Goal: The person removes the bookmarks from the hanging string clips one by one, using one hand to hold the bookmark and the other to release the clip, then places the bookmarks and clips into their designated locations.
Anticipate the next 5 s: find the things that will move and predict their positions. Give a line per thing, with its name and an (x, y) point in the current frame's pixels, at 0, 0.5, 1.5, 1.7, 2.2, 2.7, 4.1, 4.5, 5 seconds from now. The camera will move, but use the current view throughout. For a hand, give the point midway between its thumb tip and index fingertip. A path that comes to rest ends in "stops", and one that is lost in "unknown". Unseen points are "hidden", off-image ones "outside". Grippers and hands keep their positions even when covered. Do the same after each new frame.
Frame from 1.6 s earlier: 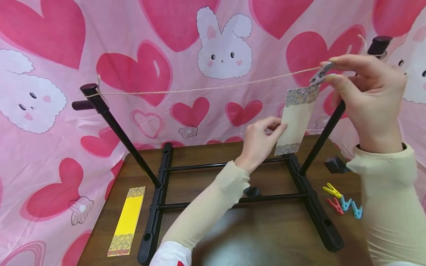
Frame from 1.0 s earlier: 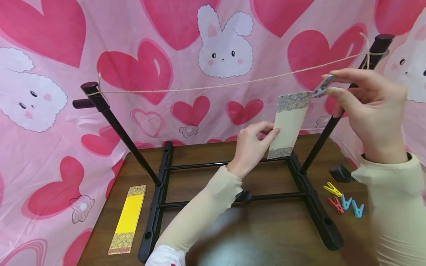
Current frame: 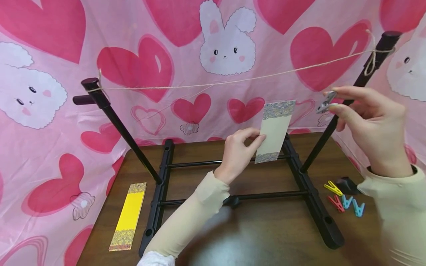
cream bookmark with patterned ends: (274, 132) (263, 137) (245, 145) (242, 146) (233, 149) (226, 153) (207, 159) (203, 161) (193, 164)
gray clothespin: (326, 102) (328, 111) (329, 122) (329, 123) (331, 128) (333, 133) (337, 148) (340, 150) (341, 155)
left hand: (266, 137) (256, 141) (238, 148) (235, 150) (226, 153) (219, 157) (201, 165) (196, 167) (187, 169)
right hand: (337, 98) (338, 105) (338, 117) (338, 119) (340, 123) (342, 129) (344, 143) (347, 146) (349, 150)

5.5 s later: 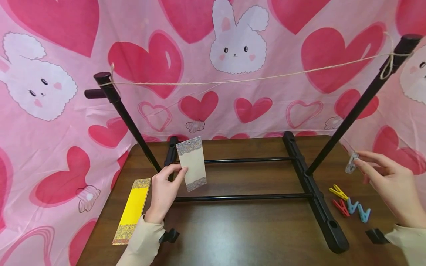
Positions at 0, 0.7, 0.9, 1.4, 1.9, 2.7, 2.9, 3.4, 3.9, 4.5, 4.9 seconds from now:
cream bookmark with patterned ends: (192, 165) (182, 168) (177, 170) (169, 171) (159, 173) (144, 176) (142, 177) (131, 181) (126, 183) (122, 186) (120, 190)
gray clothespin: (351, 163) (352, 169) (352, 172) (352, 176) (353, 178) (353, 183) (353, 184) (354, 189) (353, 193) (352, 200) (352, 204)
left hand: (186, 170) (175, 174) (171, 175) (162, 177) (150, 179) (134, 184) (132, 185) (122, 188) (116, 190) (111, 192) (109, 192)
right hand: (361, 158) (361, 165) (361, 167) (360, 170) (360, 174) (360, 179) (360, 181) (362, 186) (359, 188) (356, 194) (355, 198)

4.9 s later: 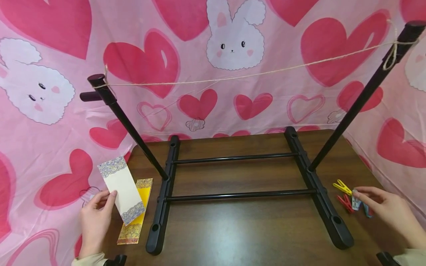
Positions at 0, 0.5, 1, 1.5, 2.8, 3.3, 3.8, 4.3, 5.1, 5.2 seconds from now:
cream bookmark with patterned ends: (122, 191) (124, 196) (129, 199) (132, 205) (134, 207) (135, 209) stops
gray clothespin: (356, 200) (356, 203) (356, 206) (354, 207) (354, 209) (354, 211) (360, 217) (360, 218) stops
left hand: (110, 193) (112, 196) (116, 199) (121, 201) (125, 201) (126, 202) (125, 204) (126, 203) (123, 200) (123, 201)
right hand: (359, 193) (360, 196) (361, 197) (359, 199) (358, 200) (358, 202) (363, 210) (363, 212) stops

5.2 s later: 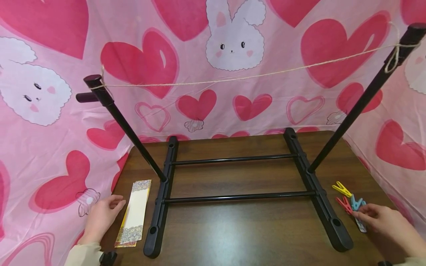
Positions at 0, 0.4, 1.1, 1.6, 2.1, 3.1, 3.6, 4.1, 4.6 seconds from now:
left hand: (121, 203) (121, 203) (121, 203) (122, 205) (126, 209) (131, 213) (133, 208) (141, 191) (143, 188)
right hand: (361, 217) (362, 219) (363, 209) (361, 200) (358, 194) (361, 194) (362, 196) stops

